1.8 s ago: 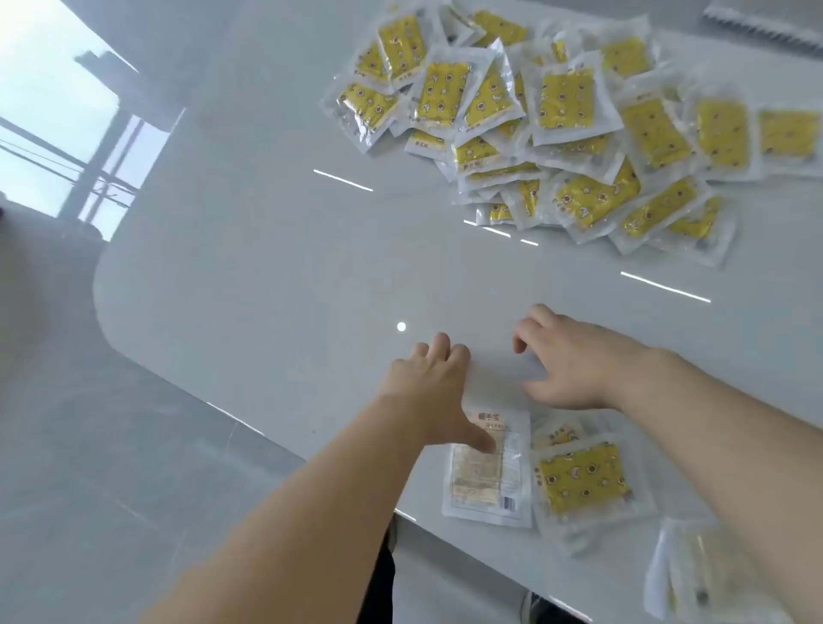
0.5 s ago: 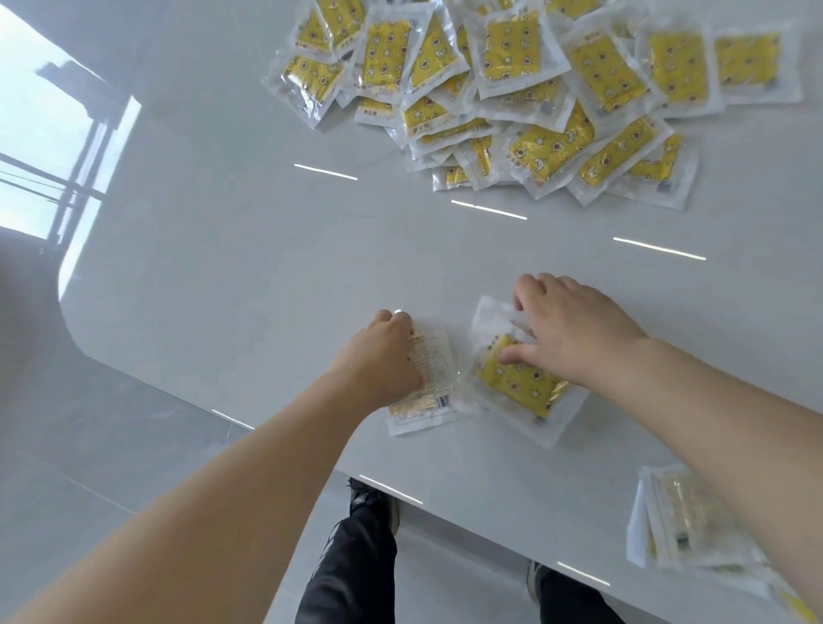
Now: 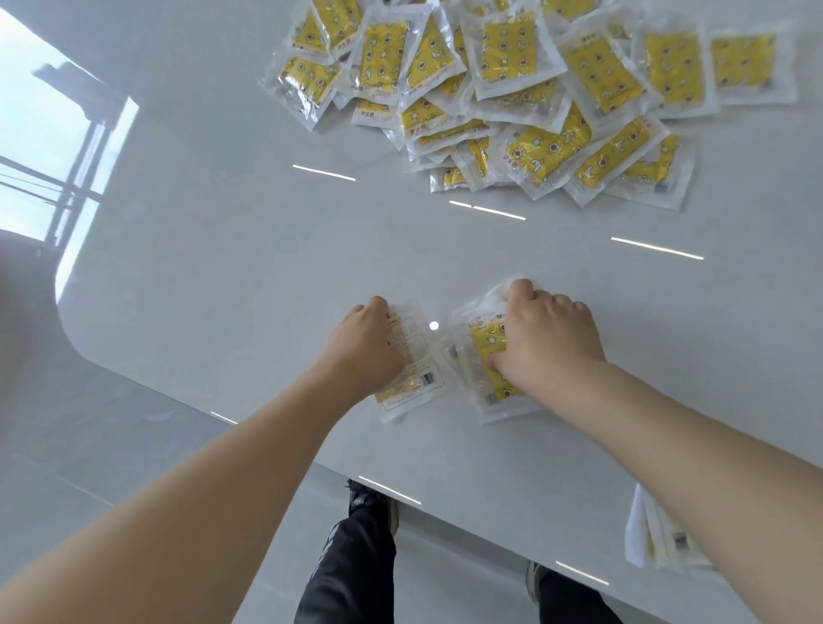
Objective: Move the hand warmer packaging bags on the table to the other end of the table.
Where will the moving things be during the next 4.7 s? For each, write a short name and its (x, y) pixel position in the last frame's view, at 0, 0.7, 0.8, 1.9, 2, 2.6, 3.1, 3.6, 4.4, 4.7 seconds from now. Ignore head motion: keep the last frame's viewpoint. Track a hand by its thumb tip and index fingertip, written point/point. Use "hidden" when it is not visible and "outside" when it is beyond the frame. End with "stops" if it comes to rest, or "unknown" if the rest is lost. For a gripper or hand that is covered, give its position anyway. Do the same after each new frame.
hand warmer packets, printed label on top: (409, 364) (496, 369) (499, 367) (302, 312) (267, 300) (119, 260) (67, 174) (64, 83) (167, 4) (207, 0)
hand warmer packets, yellow face on top: (496, 354) (589, 314) (582, 316) (421, 311) (392, 295) (209, 259) (151, 194) (143, 131) (192, 105) (207, 100)
left hand: (392, 351)/(385, 330) (493, 360)/(468, 339) (495, 358)/(463, 326) (299, 312)/(298, 297) (264, 299)/(263, 285) (116, 251)/(121, 241) (65, 171)/(78, 161) (59, 73)/(84, 70) outside/(189, 1) outside
right hand: (495, 348)/(517, 302) (587, 287)/(583, 285) (578, 289)/(576, 288) (395, 291)/(414, 279) (372, 276)/(384, 265) (202, 228)/(232, 229) (151, 174)/(171, 165) (146, 103)/(170, 109) (189, 64)/(235, 111) (214, 86)/(225, 97)

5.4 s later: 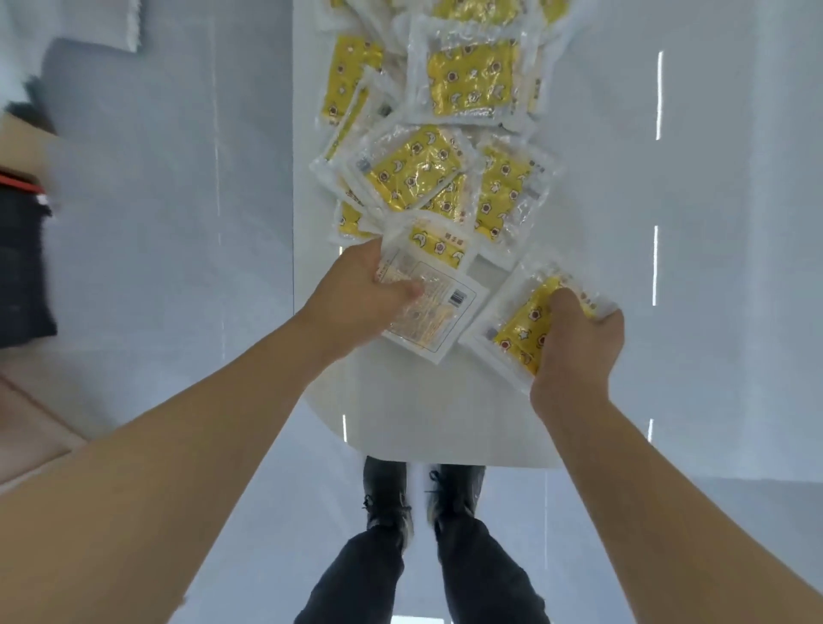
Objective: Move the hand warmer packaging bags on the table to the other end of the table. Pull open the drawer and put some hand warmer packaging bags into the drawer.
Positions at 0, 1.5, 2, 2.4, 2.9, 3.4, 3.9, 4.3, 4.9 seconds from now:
hand warmer packets, printed label on top: (430, 291) (422, 142) (419, 56) (415, 68) (404, 60) stops
hand warmer packets, yellow face on top: (538, 323) (419, 273) (405, 168) (405, 181) (392, 173) stops
white drawer with wood-grain bottom: hidden hidden hidden hidden hidden outside outside outside (352, 11)
left hand: (425, 278)/(429, 252) (418, 122)/(445, 78) (416, 41)/outside (407, 58)/(438, 3) (366, 32)/(408, 5) (343, 47)/(380, 35) (277, 61)/(288, 72) outside/(321, 9) (304, 8)/(348, 25)
right hand: (557, 298)/(571, 296) (440, 285)/(452, 291) (408, 181)/(438, 200) (413, 179)/(438, 235) (350, 164)/(366, 223) (332, 141)/(346, 185) (287, 120)/(296, 118) (291, 77)/(310, 58) (314, 76)/(327, 48)

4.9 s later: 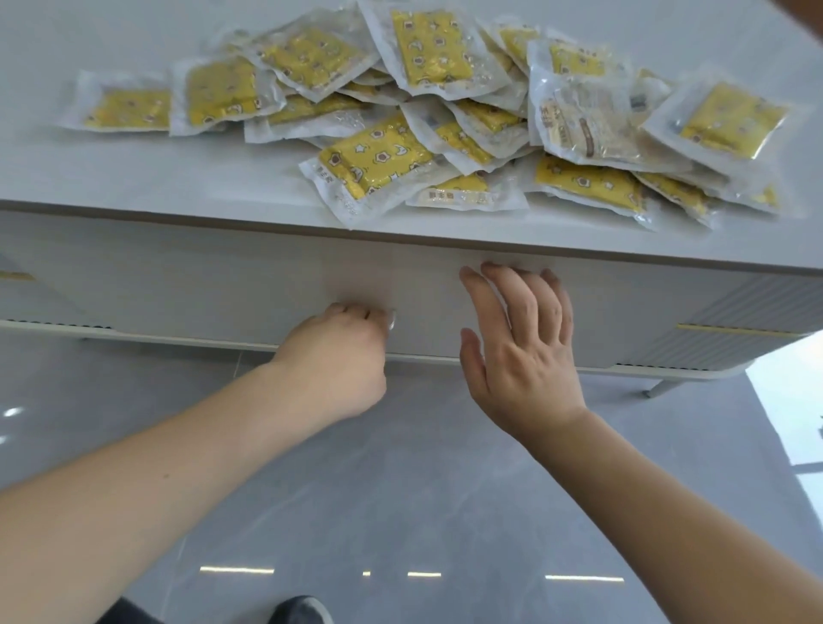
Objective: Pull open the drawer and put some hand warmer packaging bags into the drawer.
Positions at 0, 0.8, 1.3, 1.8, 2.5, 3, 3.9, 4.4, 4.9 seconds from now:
hand warmer packets, printed label on top: (589, 112) (589, 112) (589, 112) (589, 112) (589, 112) (589, 112) (640, 110) (638, 118) (653, 106)
hand warmer packets, yellow face on top: (730, 122) (730, 122) (730, 122) (730, 122) (730, 122) (730, 122) (794, 137) (761, 126) (808, 115)
white drawer with wood-grain bottom: (366, 296) (381, 311) (371, 342) (365, 379) (363, 410) (420, 394) stops
left hand: (357, 350)/(388, 298) (456, 289)/(445, 297) (509, 370)/(497, 394) (496, 447)/(488, 446) (528, 465)/(525, 457) (657, 112)/(669, 129) (646, 124)/(636, 91) (647, 135)/(629, 85) (655, 27)/(655, 33)
right hand: (476, 325)/(477, 269) (561, 284)/(554, 306) (574, 344)/(590, 381) (610, 434)/(610, 449) (620, 459)/(627, 482) (813, 109)/(814, 162) (776, 138)/(802, 138) (765, 122)/(762, 121) (795, 113)/(802, 108)

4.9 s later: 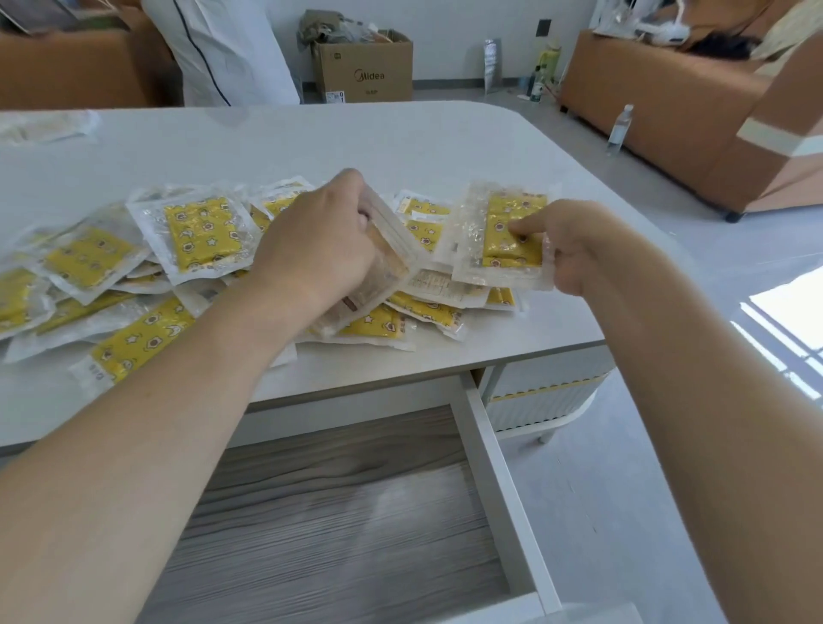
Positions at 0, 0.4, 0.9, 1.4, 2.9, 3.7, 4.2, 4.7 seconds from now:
hand warmer packets, printed label on top: (373, 261) (388, 226) (367, 270) (379, 253) (321, 544) (392, 470) stops
hand warmer packets, yellow face on top: (507, 234) (556, 242) (539, 240) (511, 244) (436, 517) (451, 534) stops
left hand: (355, 207)/(363, 207) (355, 165)/(356, 167) (382, 239)/(386, 241) (376, 214)/(366, 216) (340, 486)/(359, 460) (409, 440)/(406, 421) (502, 403)/(490, 394) (545, 370)/(523, 382)
right hand: (497, 234)/(508, 226) (549, 240)/(544, 234) (527, 239)/(531, 225) (506, 243)/(513, 228) (433, 492)/(433, 471) (442, 457)/(450, 412) (558, 426)/(547, 379) (646, 398)/(613, 366)

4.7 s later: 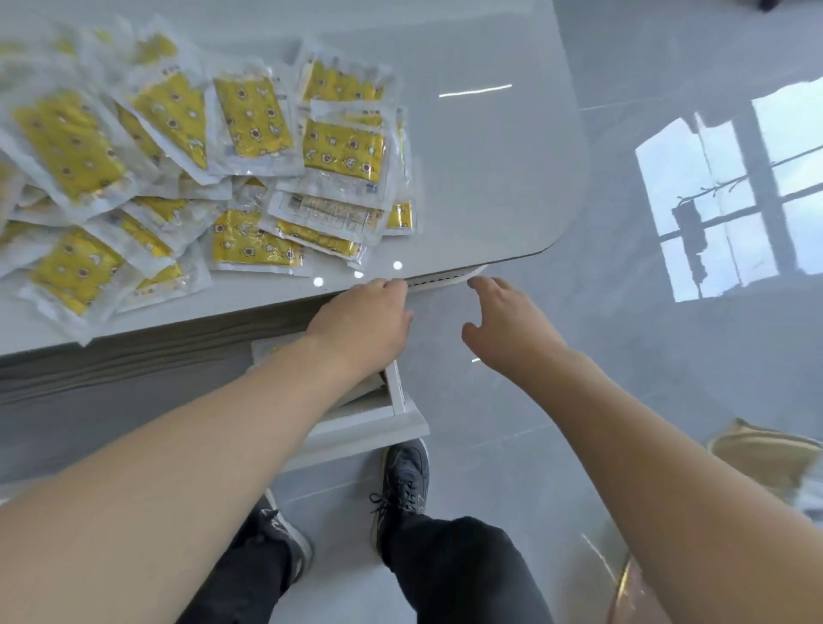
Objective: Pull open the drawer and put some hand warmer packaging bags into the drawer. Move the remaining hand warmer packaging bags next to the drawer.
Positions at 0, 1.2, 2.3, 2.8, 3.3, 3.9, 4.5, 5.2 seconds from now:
left hand: (407, 303)/(396, 302) (375, 125)/(315, 120) (370, 78)/(330, 125) (422, 54)/(412, 113) outside/(476, 54) outside outside outside
right hand: (475, 322)/(472, 285) (465, 92)/(418, 44) (382, 7)/(320, 14) outside/(350, 17) outside outside outside outside

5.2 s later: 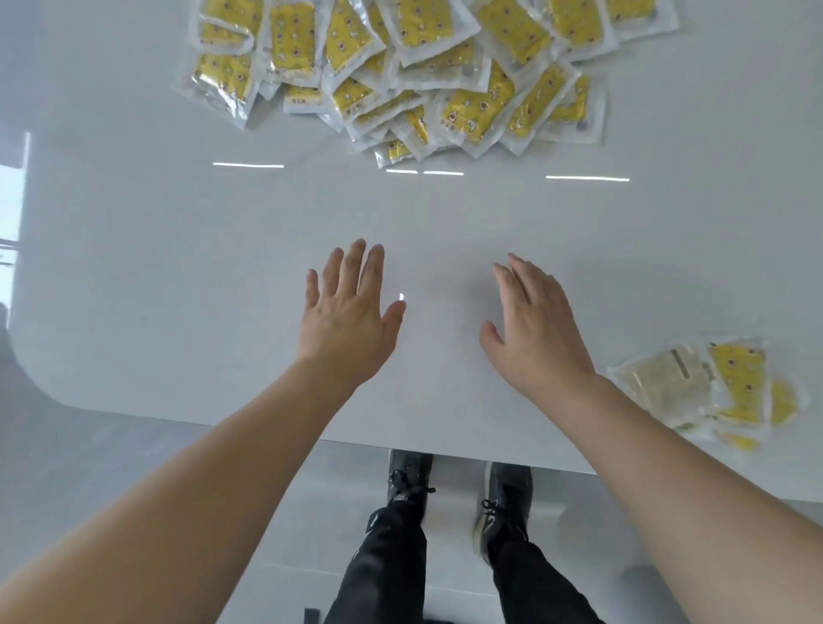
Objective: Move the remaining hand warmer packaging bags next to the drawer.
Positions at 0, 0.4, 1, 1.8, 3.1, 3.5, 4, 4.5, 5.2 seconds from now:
hand warmer packets, beige back on top: (669, 383) (669, 383) (679, 391) (638, 381) (425, 286) (254, 277) outside outside outside
hand warmer packets, yellow face on top: (748, 389) (748, 389) (727, 384) (690, 377) (529, 347) (389, 311) (109, 272) outside outside
left hand: (398, 297)/(372, 244) (543, 354)/(516, 302) (671, 402)/(620, 361) (644, 384)/(587, 370) (413, 317)/(409, 318) (246, 312)/(247, 315) outside outside outside
right hand: (494, 322)/(503, 270) (641, 320)/(641, 275) (716, 357)/(785, 359) (675, 356)/(740, 352) (549, 310)/(559, 289) (380, 275)/(400, 259) (81, 237)/(122, 235) outside outside

